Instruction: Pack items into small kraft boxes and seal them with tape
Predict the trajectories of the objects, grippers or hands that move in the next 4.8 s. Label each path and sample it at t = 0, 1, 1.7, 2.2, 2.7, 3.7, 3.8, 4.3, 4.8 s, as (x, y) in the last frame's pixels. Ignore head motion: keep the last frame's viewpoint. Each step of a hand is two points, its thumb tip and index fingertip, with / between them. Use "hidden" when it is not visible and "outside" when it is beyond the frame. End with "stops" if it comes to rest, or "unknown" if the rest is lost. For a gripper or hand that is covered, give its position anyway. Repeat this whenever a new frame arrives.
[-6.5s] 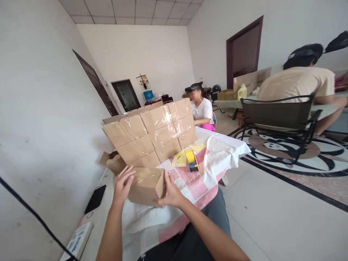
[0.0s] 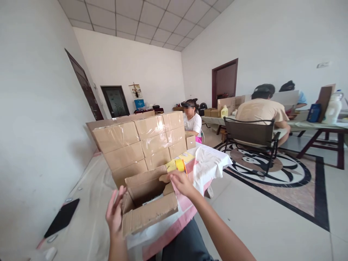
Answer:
small kraft box: (148, 201) (149, 200) (151, 197) (149, 187) (149, 187) (147, 192) stops
tape dispenser with yellow tape roll: (181, 167) (181, 167) (181, 167) (181, 167) (179, 168) (192, 211) (192, 213) (191, 194) (193, 189)
left hand: (122, 199)/(118, 191) (131, 189)/(130, 185) (152, 199)/(152, 188) (149, 189)/(148, 182) (149, 190)/(148, 182) (180, 197)/(182, 190) (179, 197)/(182, 190) (185, 195)/(185, 204) (191, 197)/(187, 208)
right hand: (170, 175)/(165, 180) (169, 185)/(167, 177) (168, 183)/(167, 171) (179, 165)/(184, 159) (175, 170)/(179, 169) (199, 216)/(187, 208) (201, 220)/(188, 214) (198, 180)/(187, 189) (202, 182)/(196, 190)

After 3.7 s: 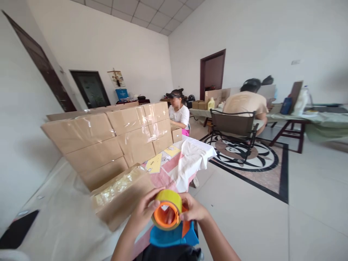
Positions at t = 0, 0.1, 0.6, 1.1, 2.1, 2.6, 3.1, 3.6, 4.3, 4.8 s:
tape dispenser with yellow tape roll: (170, 217) (171, 219) (171, 195) (175, 188) (184, 192) (171, 162) stops
strip of clear tape: hidden hidden hidden (170, 200) outside outside (137, 256) (137, 223) (114, 174) (119, 169)
left hand: (160, 199)/(164, 189) (158, 199)/(164, 188) (166, 195)/(166, 204) (172, 197)/(169, 208) (131, 253)/(130, 255) (139, 253)/(140, 260) (131, 246)/(134, 251) (132, 244)/(124, 238) (124, 200)/(126, 188) (122, 201)/(123, 188)
right hand: (179, 220)/(168, 209) (181, 225)/(168, 216) (180, 177)/(170, 188) (185, 179)/(180, 186) (183, 167)/(179, 174) (165, 155)/(170, 152) (140, 247)/(141, 223) (141, 209)/(141, 213) (115, 177)/(115, 174) (114, 164)/(121, 161)

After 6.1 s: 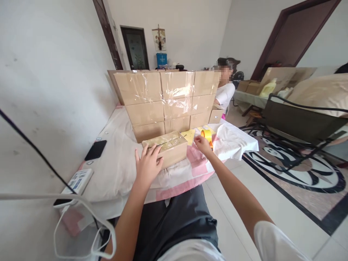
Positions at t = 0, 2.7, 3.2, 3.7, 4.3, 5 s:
small kraft box: (166, 149) hidden hidden (155, 156) stops
small white label sticker: hidden (189, 154) (190, 161) (188, 161) (190, 161) (197, 161)
right hand: (196, 140)/(194, 140) (191, 148)/(188, 155) (194, 157)/(190, 162) (191, 158)/(189, 163) (191, 159)/(191, 163) (200, 159)/(197, 161)

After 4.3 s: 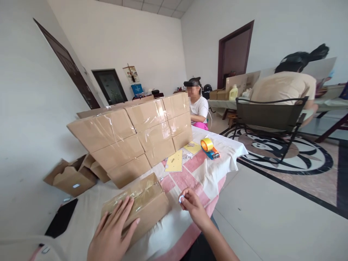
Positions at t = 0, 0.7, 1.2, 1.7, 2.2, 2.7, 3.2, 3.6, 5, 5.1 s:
small kraft box: (137, 207) (138, 208) (139, 208) (136, 209) (135, 209) (135, 214) (139, 214) (126, 219) (131, 211) (130, 211)
small white label sticker: (181, 199) (189, 195) (182, 188) (165, 201) (165, 199) (164, 202) (164, 204) (160, 211) (159, 210) (159, 208)
right hand: (181, 197)/(183, 199) (190, 194)/(189, 194) (182, 189)/(182, 190) (164, 199)/(166, 200) (166, 219)/(160, 205) (166, 210)/(160, 205) (163, 216)/(158, 215) (158, 227)/(156, 224) (158, 216)/(154, 219) (159, 217)/(155, 218)

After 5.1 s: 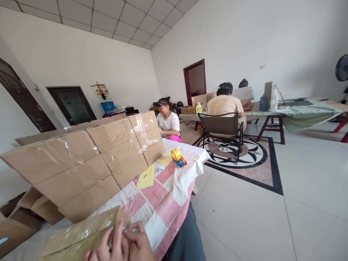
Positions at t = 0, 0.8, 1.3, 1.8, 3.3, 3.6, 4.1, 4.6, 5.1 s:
small kraft box: (86, 241) (76, 256) (80, 255) (80, 254) (78, 254) (80, 249) (80, 250) (200, 147) (178, 142)
left hand: (123, 232)/(118, 221) (120, 235)/(120, 220) (120, 234)/(120, 218) (120, 234)/(120, 218) (122, 235)/(121, 221) (122, 239)/(119, 223) (105, 260)/(94, 250) (99, 242)/(89, 237) (75, 223)/(68, 222)
right hand: (123, 237)/(119, 241) (127, 237)/(118, 232) (132, 238)/(119, 230) (134, 242)/(121, 229) (133, 239)/(122, 229) (130, 239)/(127, 217) (119, 258)/(129, 198) (200, 160)/(218, 143) (181, 147)/(194, 139)

